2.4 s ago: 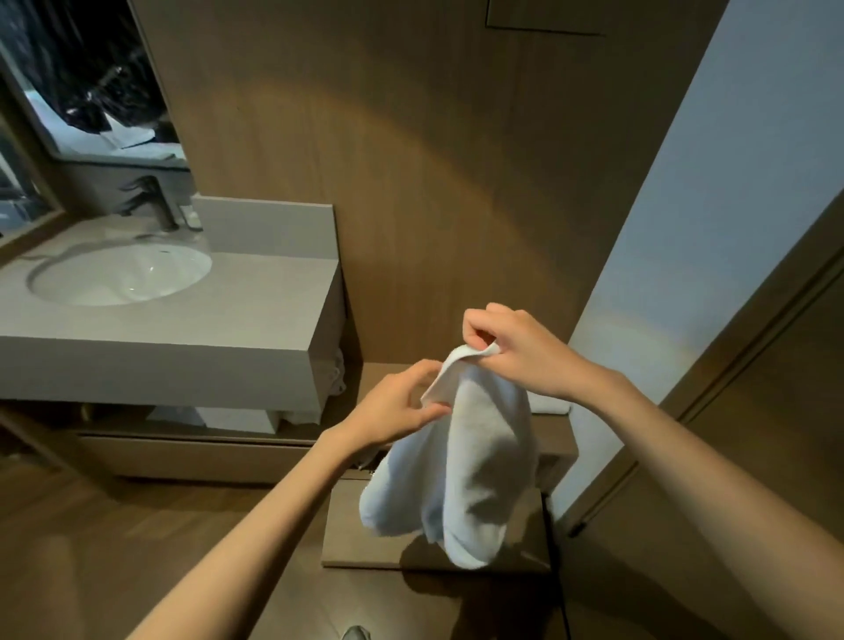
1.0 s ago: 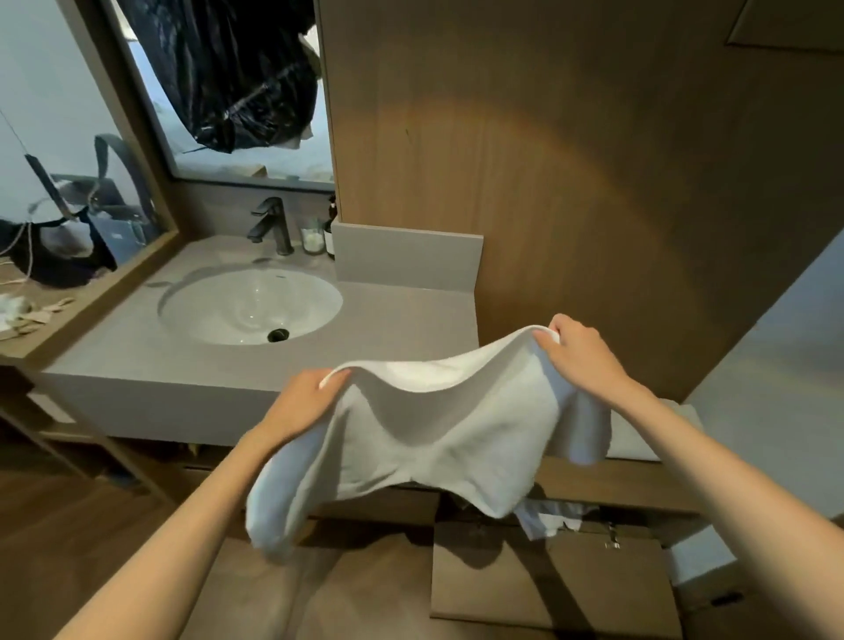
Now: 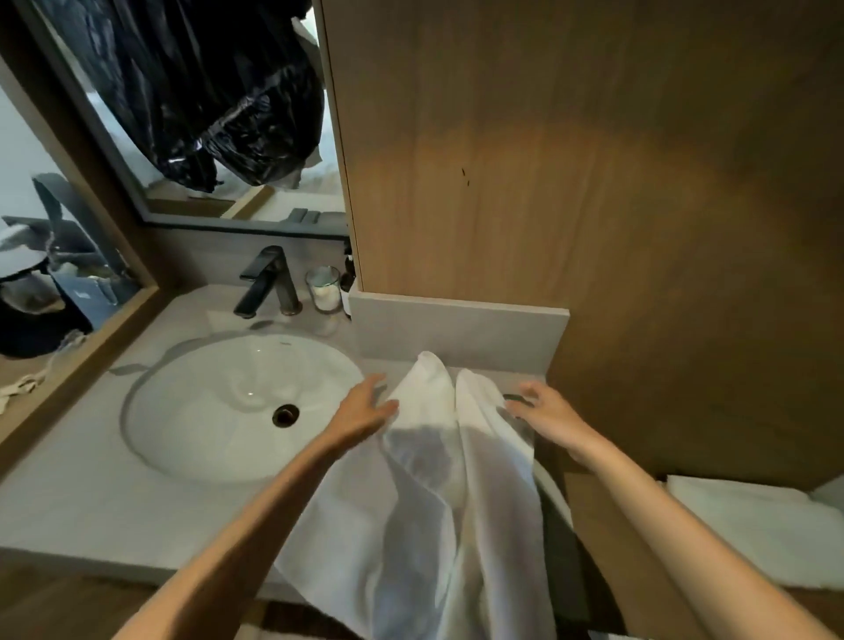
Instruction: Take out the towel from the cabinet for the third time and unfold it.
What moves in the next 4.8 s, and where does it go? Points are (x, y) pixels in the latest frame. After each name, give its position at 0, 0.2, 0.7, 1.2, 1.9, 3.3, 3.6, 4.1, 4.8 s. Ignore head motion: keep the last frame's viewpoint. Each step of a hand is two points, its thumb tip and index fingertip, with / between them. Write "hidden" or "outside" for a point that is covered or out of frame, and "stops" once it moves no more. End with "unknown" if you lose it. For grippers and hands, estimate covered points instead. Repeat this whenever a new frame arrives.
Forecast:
white hand towel: (435, 508) (439, 508) (446, 509) (435, 517) (379, 595) outside outside outside outside
left hand: (396, 399)/(383, 376) (394, 429)/(371, 417) (404, 448)/(382, 426) (414, 396)/(412, 397) (446, 460)/(457, 458) outside outside outside outside
right hand: (503, 400)/(512, 386) (504, 434)/(520, 414) (511, 422)/(559, 417) (505, 387)/(500, 375) (459, 480)/(460, 443) unknown

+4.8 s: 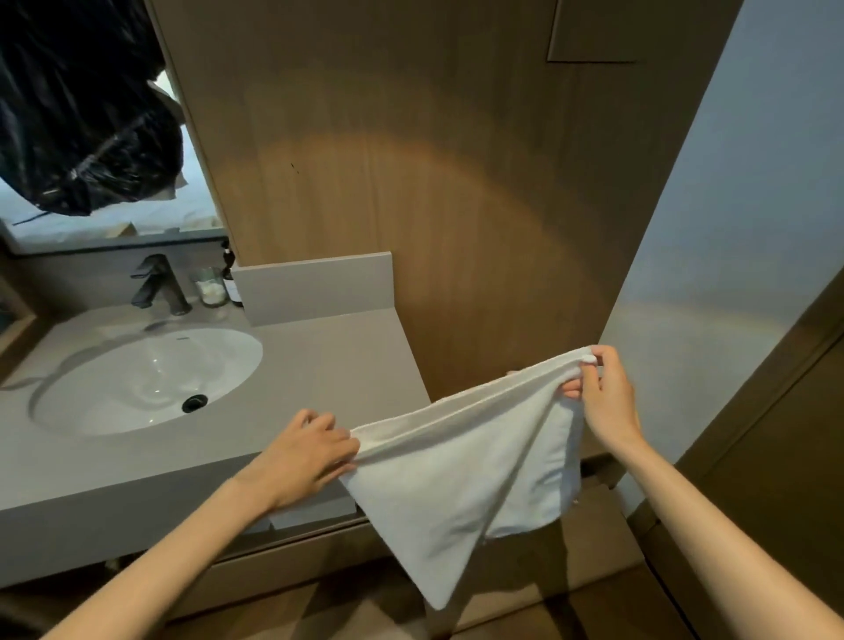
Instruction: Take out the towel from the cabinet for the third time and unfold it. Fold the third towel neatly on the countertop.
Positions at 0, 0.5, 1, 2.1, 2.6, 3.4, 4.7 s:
white hand towel: (468, 462) (391, 459) (332, 400) (333, 364) (331, 354) (335, 371) (332, 373)
left hand: (355, 463)/(340, 463) (226, 433)/(254, 415) (169, 377)/(195, 346) (237, 324)/(246, 311) (286, 326)/(292, 312) (287, 333)/(274, 329) (305, 393)/(303, 376)
right hand: (590, 355)/(581, 355) (514, 403)/(508, 408) (448, 317)/(439, 319) (398, 289)/(399, 291) (358, 308)/(364, 292) (368, 325)/(371, 321) (365, 391)/(358, 367)

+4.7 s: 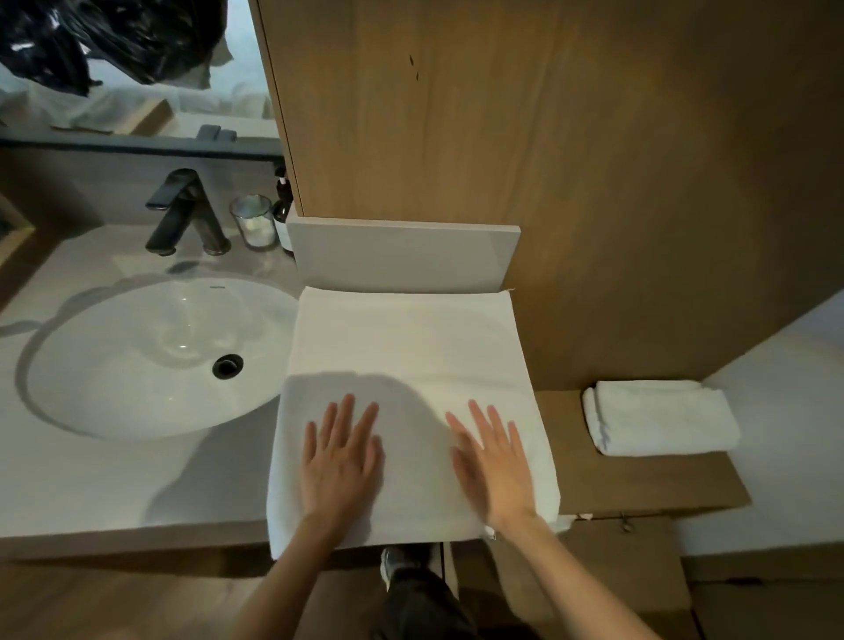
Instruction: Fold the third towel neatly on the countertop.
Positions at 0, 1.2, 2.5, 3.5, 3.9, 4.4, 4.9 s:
white hand towel: (413, 409) (402, 435) (410, 429) stops
left hand: (374, 438)/(371, 402) (375, 588)/(365, 579) (382, 419)/(369, 390) (394, 362)/(387, 332) (343, 356)/(329, 327) (297, 415)/(266, 386) (292, 412)/(259, 435)
right hand: (456, 448)/(451, 409) (470, 464)/(468, 431) (385, 414)/(378, 388) (416, 374)/(415, 349) (459, 354)/(460, 333) (507, 391)/(508, 359) (522, 403)/(518, 375)

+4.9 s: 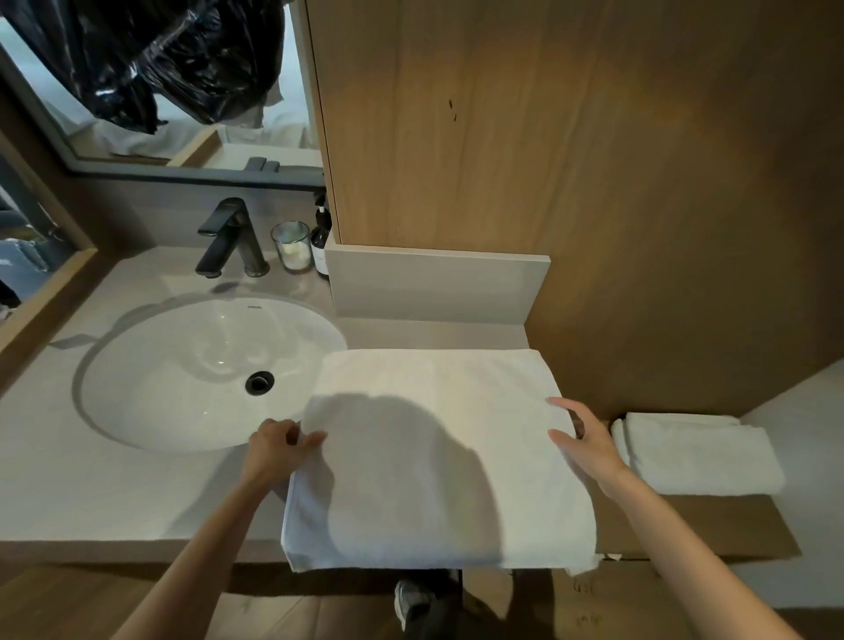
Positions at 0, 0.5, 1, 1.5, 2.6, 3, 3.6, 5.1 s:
white hand towel: (438, 451) (437, 495) (460, 509) (502, 477) (422, 431) (425, 434) (429, 448) (429, 465)
left hand: (321, 431)/(290, 453) (295, 427)/(276, 394) (285, 432)/(284, 423) (258, 397)/(250, 390) (253, 511)/(277, 495) (286, 451)/(291, 469) (274, 488)/(265, 491) (365, 559)/(365, 483)
right hand: (551, 434)/(547, 405) (593, 438)/(591, 405) (648, 456)/(647, 428) (732, 417)/(741, 413) (572, 474)/(565, 478) (539, 455)/(548, 472) (555, 495)/(570, 495) (509, 544)/(488, 483)

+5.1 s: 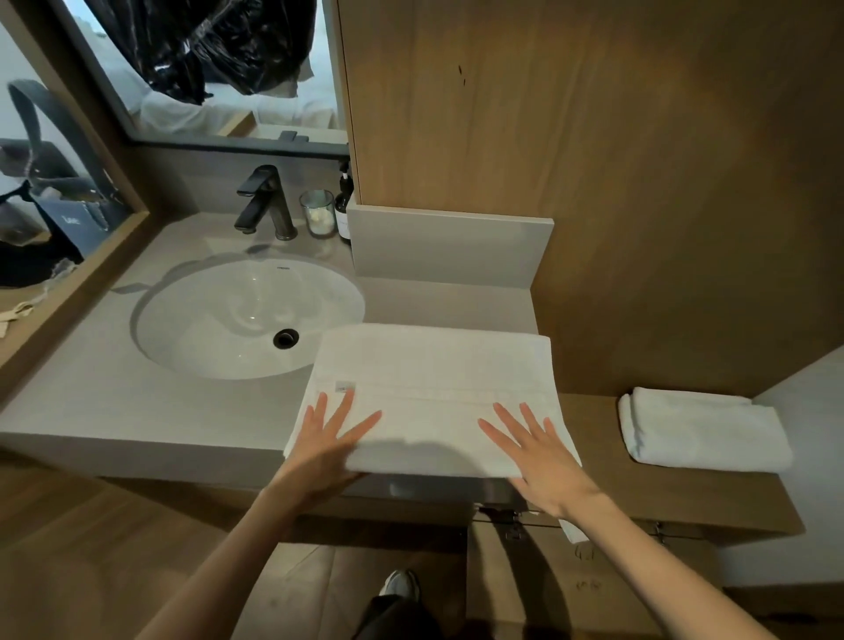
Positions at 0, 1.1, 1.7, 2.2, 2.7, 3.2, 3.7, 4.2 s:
white hand towel: (433, 399) (437, 366) (435, 361) (431, 359) (433, 358) (430, 358) (430, 360) (434, 369)
left hand: (373, 473)/(375, 412) (346, 319)/(333, 325) (338, 320)/(331, 331) (336, 317)/(328, 331) (354, 324)/(347, 308) (422, 344)/(420, 321) (364, 343)/(352, 320) (345, 345)/(341, 325)
right hand: (501, 470)/(484, 414) (540, 351)/(539, 350) (525, 337)/(544, 342) (537, 345)/(540, 343) (520, 357)/(520, 322) (424, 352)/(432, 321) (503, 358)/(520, 328) (519, 378)/(535, 357)

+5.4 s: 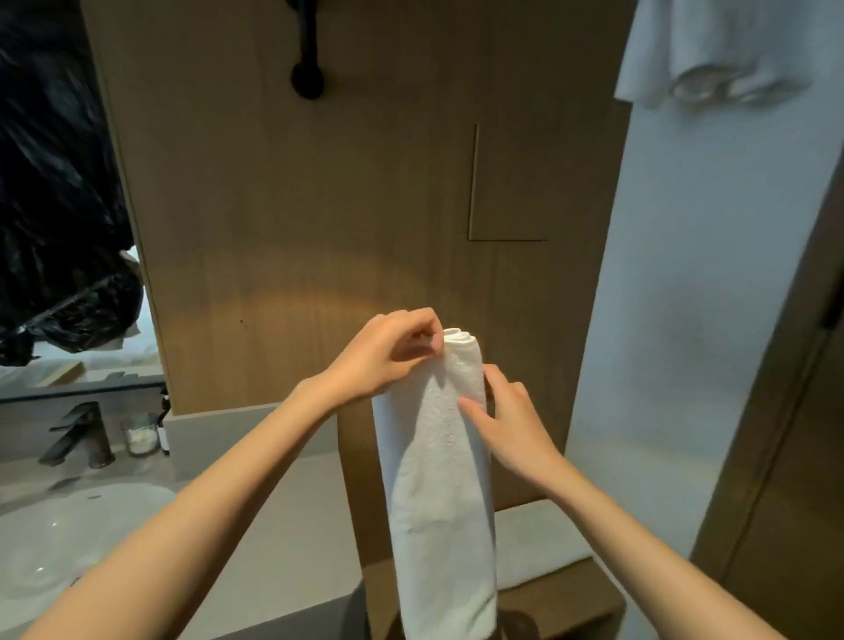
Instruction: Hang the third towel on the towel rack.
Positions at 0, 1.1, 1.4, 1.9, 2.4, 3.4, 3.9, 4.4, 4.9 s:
white hand towel: (439, 488) (585, 131) (612, 68) (599, 10) (605, 47) (606, 38) (602, 16) (613, 11) (626, 17)
left hand: (427, 357)/(437, 355) (579, 32)/(566, 36) outside outside outside (569, 9)/outside (565, 39)/(560, 35) (604, 46)/(598, 29) (608, 50)/(589, 42)
right hand: (455, 395)/(458, 370) outside outside outside outside outside outside outside outside

